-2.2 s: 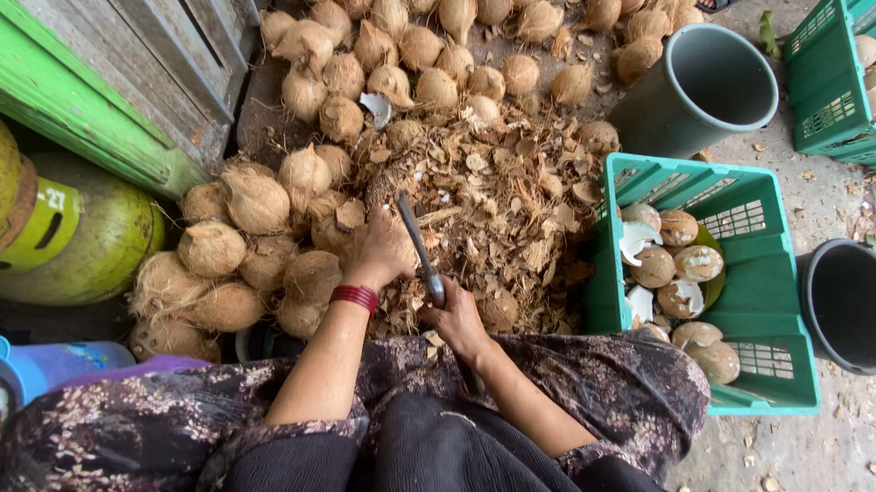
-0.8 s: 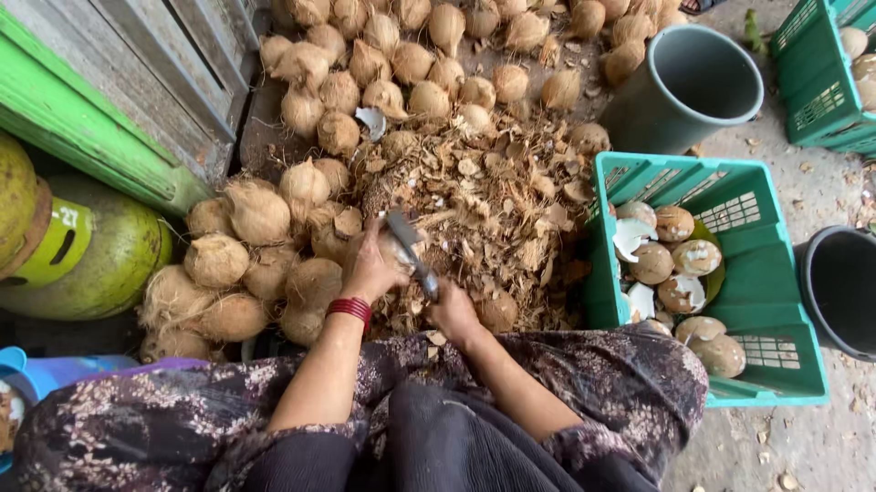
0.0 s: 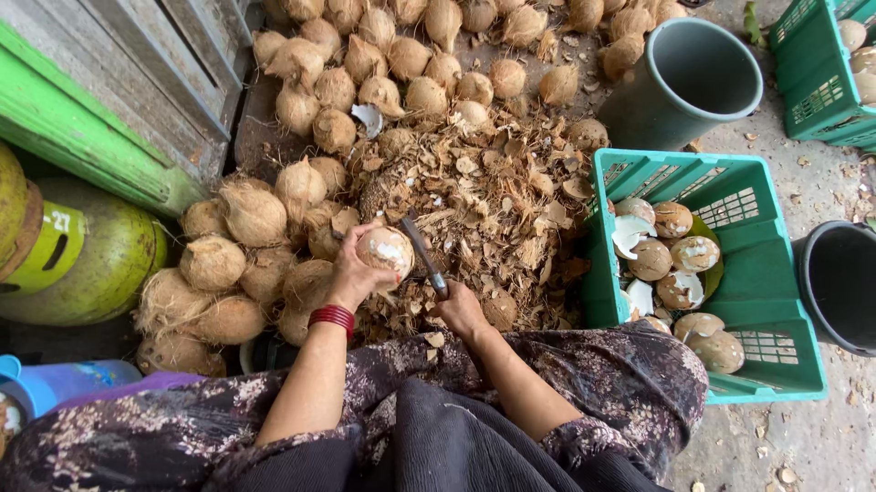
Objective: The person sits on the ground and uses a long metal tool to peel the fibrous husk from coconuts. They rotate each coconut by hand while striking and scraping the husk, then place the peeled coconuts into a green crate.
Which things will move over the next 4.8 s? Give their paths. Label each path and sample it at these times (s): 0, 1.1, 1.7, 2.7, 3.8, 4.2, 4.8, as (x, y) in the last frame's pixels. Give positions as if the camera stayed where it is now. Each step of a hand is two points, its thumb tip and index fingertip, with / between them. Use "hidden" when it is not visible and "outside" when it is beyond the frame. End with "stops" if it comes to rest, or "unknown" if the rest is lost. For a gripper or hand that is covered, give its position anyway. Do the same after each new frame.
metal machete with dark handle: (438, 284) (436, 284) (447, 266) (434, 283) (428, 282) (439, 285) (440, 282)

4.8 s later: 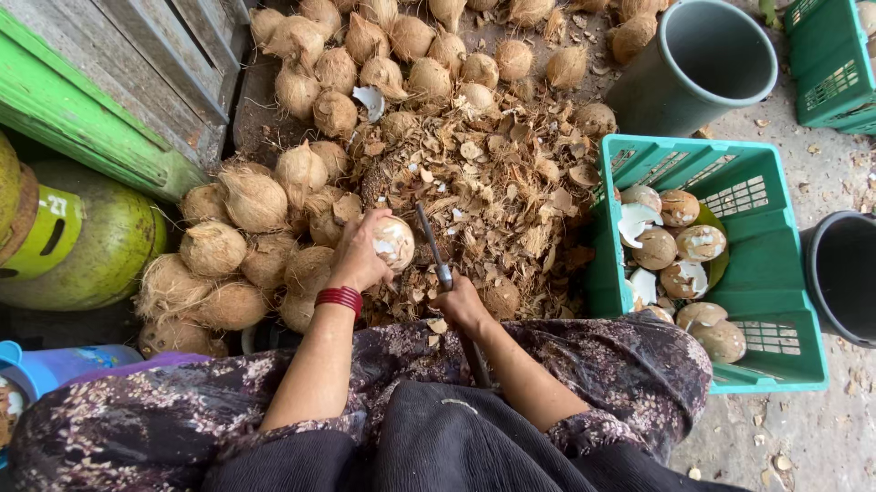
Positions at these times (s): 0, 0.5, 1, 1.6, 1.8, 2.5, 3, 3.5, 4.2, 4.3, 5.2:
metal machete with dark handle: (443, 276) (433, 276) (441, 273) (434, 274) (429, 281) (441, 274) (440, 275) (443, 272) (441, 264) (435, 254) (439, 274)
left hand: (399, 281)/(388, 217) (414, 260)/(379, 208) (416, 265)/(372, 206) (411, 268)/(386, 206) (413, 268)/(382, 208) (414, 268)/(384, 209) (406, 274)/(384, 213) (404, 270)/(382, 209) (391, 258)/(379, 206) (388, 253)/(382, 205) (406, 262)/(367, 208)
right hand: (433, 301)/(437, 292) (425, 299)/(432, 292) (426, 296)/(431, 296) (426, 296)/(430, 290) (425, 294)/(426, 288) (429, 297)/(434, 289) (431, 299)/(437, 290) (431, 293)/(427, 286) (428, 289)/(436, 283) (423, 284)/(429, 275) (424, 295)/(430, 290)

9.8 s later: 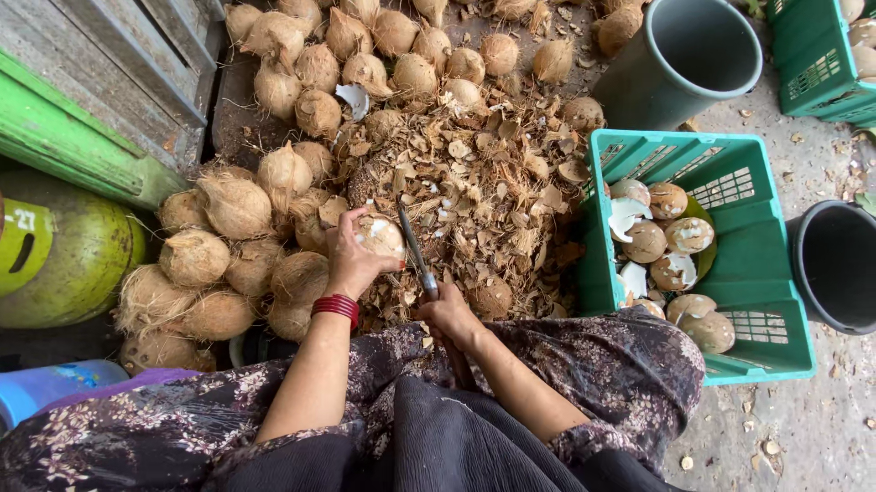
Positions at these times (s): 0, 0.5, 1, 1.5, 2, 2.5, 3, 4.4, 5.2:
metal machete with dark handle: (430, 283) (428, 280) (430, 272) (420, 278) (415, 272) (410, 282) (421, 279) (440, 273) (436, 275)
left hand: (404, 266)/(365, 210) (399, 275)/(365, 215) (396, 272)/(372, 209) (398, 265)/(359, 212) (408, 262)/(372, 207) (396, 256)/(383, 227) (403, 268)/(373, 213) (403, 264)/(372, 208) (408, 270)/(376, 214)
right hand: (419, 313)/(425, 305) (417, 310)/(417, 295) (416, 302)/(415, 295) (403, 308)/(412, 304) (417, 293)/(416, 287) (420, 300)/(409, 288) (415, 300)/(420, 290) (431, 296)/(431, 283) (424, 302)/(430, 294)

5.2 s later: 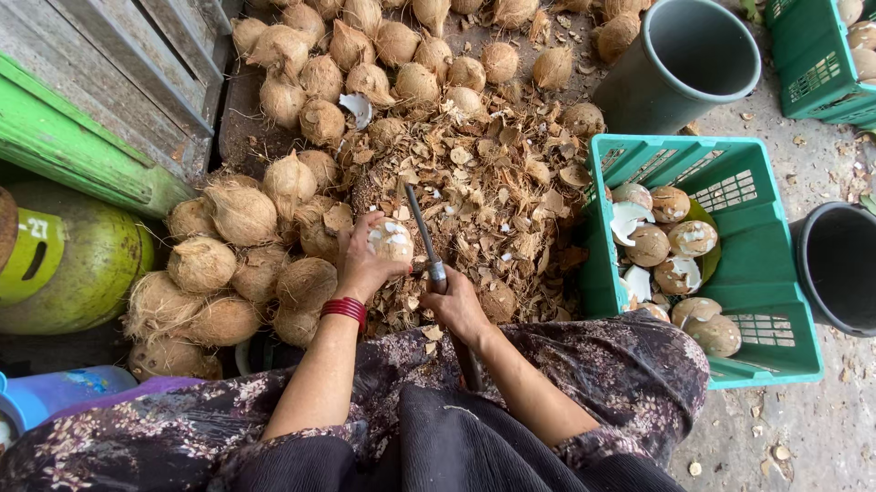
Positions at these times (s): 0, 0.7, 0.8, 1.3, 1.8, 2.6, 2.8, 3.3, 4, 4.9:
right hand: (425, 299)/(431, 291) (427, 287)/(435, 283) (427, 296)/(433, 281) (423, 313)/(430, 310) (423, 305)/(432, 289) (426, 298)/(427, 287) (423, 297)/(420, 282) (437, 295)/(432, 286) (433, 308)/(432, 299) (427, 300)/(436, 294)

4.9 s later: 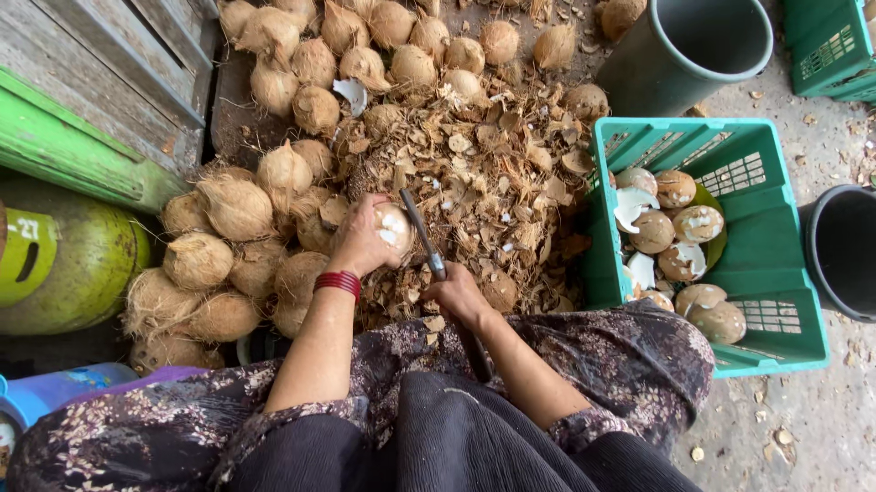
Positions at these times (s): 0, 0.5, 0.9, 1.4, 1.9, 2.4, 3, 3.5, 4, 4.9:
partly shelled coconut: (387, 230) (390, 231) (393, 233) (387, 225) (387, 223) (388, 226) (388, 222) (367, 225) (378, 236) (384, 227)
metal machete with dark handle: (437, 267) (443, 269) (435, 269) (434, 256) (435, 258) (441, 258) (431, 253) (435, 269) (422, 269) (416, 267)
left hand: (402, 271)/(385, 206) (401, 266)/(379, 205) (411, 261)/(387, 205) (412, 257)/(384, 204) (409, 259)/(384, 198) (404, 262)/(387, 201) (412, 253)/(381, 194) (394, 228)/(344, 206) (407, 259)/(371, 203) (395, 244)/(372, 193)
right hand: (427, 294)/(436, 288) (427, 296)/(432, 294) (427, 286)/(433, 284) (424, 282)/(433, 277) (424, 289)/(433, 282) (429, 286)/(436, 282) (419, 283)/(429, 279) (422, 298)/(426, 286) (419, 290)/(421, 281) (414, 294)/(410, 274)

